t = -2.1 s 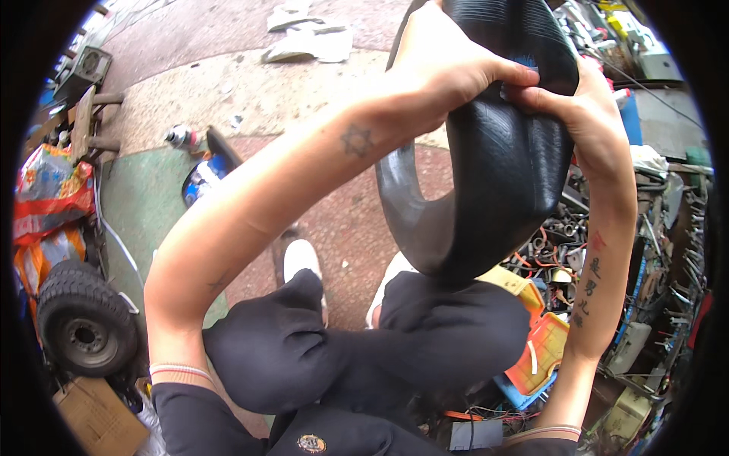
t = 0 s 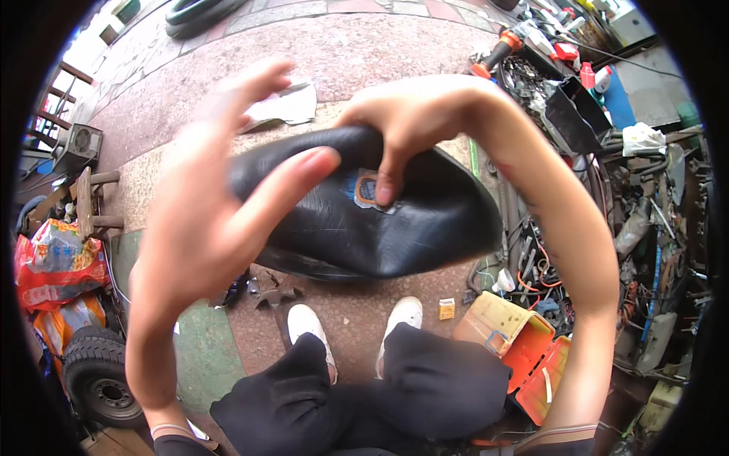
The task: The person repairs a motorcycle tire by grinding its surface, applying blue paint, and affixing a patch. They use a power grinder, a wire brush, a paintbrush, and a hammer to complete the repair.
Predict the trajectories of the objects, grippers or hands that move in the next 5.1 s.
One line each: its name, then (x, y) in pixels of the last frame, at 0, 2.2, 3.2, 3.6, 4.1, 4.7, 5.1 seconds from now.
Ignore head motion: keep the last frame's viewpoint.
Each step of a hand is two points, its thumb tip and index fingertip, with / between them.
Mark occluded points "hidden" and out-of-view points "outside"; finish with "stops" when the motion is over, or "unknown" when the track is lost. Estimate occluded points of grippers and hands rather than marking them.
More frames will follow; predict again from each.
black rubber inner tube: (367, 217) (329, 162) stops
left hand: (318, 169)/(300, 82) (307, 152)/(306, 130) (302, 164)/(303, 137) (303, 166)/(306, 138) (301, 168)/(313, 141) (302, 166)/(309, 139) (301, 163)/(307, 137)
right hand: (407, 205)/(359, 152) (346, 158)/(348, 135) (352, 162)/(351, 136) (353, 161)/(351, 135) (354, 161)/(349, 136) (346, 164)/(351, 136) (340, 169)/(347, 133)

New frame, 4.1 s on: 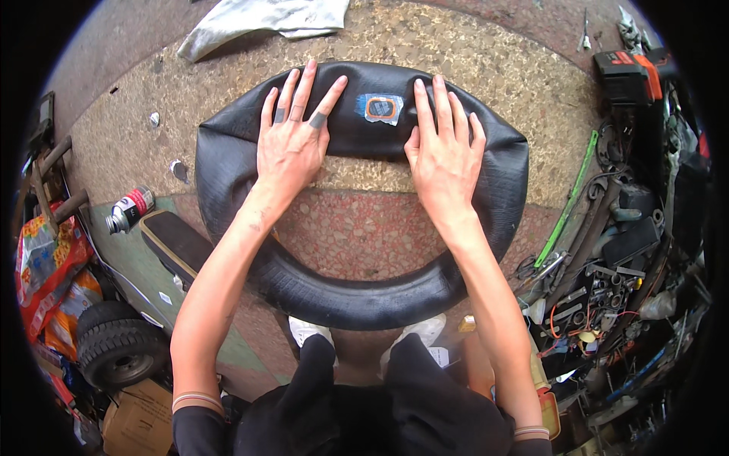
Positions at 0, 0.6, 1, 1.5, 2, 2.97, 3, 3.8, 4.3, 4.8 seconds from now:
black rubber inner tube: (374, 132) (368, 131) (365, 126) (367, 120) (356, 110) (347, 110) (345, 109) (385, 124) (381, 125) (375, 126)
rusty claw hammer: (284, 331) (284, 331) (284, 331) (284, 331) (284, 331) (232, 378) (230, 376) (364, 191) (356, 181) (356, 182)
left hand: (320, 121)/(346, 78) (321, 118)/(338, 74) (319, 112)/(336, 71) (321, 112)/(334, 72) (282, 226)/(267, 195) (244, 366)/(217, 363) (241, 365)/(213, 362) (370, 187)/(346, 139) (357, 189)/(332, 143) (353, 189)/(328, 142)
right hand: (419, 130)/(421, 85) (404, 133)/(425, 87) (390, 132)/(416, 74) (393, 126)/(416, 66) (398, 126)/(421, 66) (386, 130)/(376, 55) (384, 132)/(369, 56) (387, 131)/(400, 50) (377, 132)/(394, 55) (377, 131)/(394, 55)

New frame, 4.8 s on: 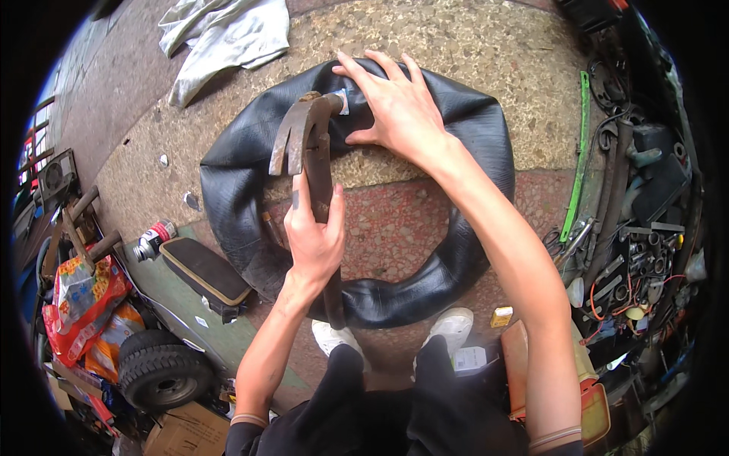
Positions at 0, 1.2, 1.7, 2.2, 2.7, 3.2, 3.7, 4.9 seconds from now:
black rubber inner tube: (345, 125) (332, 131) (330, 131) (323, 132) (324, 134) (327, 132) (316, 125) (336, 131)
rusty claw hammer: (318, 177) (303, 175) (303, 169) (296, 175) (303, 171) (304, 169) (269, 174) (308, 183)
left hand: (335, 189)/(300, 150) (327, 188)/(286, 150) (326, 186)/(288, 146) (322, 192)/(277, 155) (324, 189)/(283, 148) (324, 181)/(290, 140) (306, 196)/(255, 159) (338, 194)/(288, 161)
right hand: (353, 131)/(339, 56) (343, 120)/(328, 54) (341, 123)/(332, 54) (340, 123)/(334, 50) (341, 122)/(335, 50) (343, 122)/(335, 52) (343, 122)/(337, 52) (351, 125)/(339, 49)

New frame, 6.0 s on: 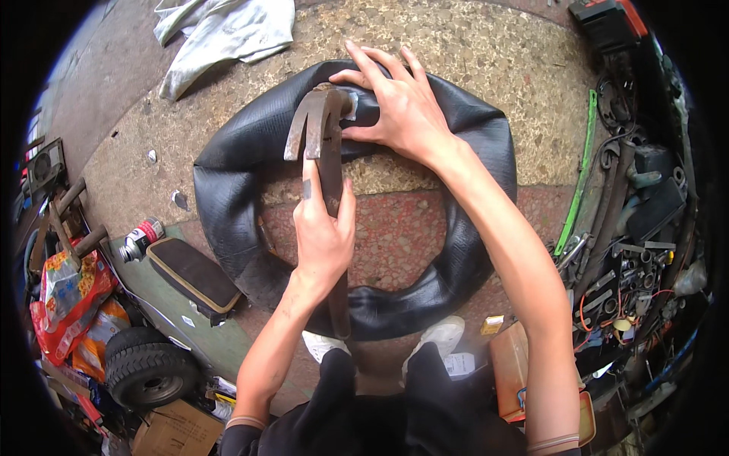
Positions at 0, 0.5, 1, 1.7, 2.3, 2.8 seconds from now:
black rubber inner tube: (355, 125) (359, 135) (361, 136) (357, 132) (347, 140) (347, 147)
left hand: (348, 186)/(312, 146) (348, 178)/(320, 146) (347, 173)/(315, 133) (348, 180)/(310, 137) (342, 177)/(312, 133) (349, 178)/(318, 128)
right hand: (347, 126)/(341, 51) (380, 122)/(376, 107) (377, 121)/(377, 107) (373, 121)/(368, 104) (368, 128)/(363, 108) (365, 129)/(363, 111)

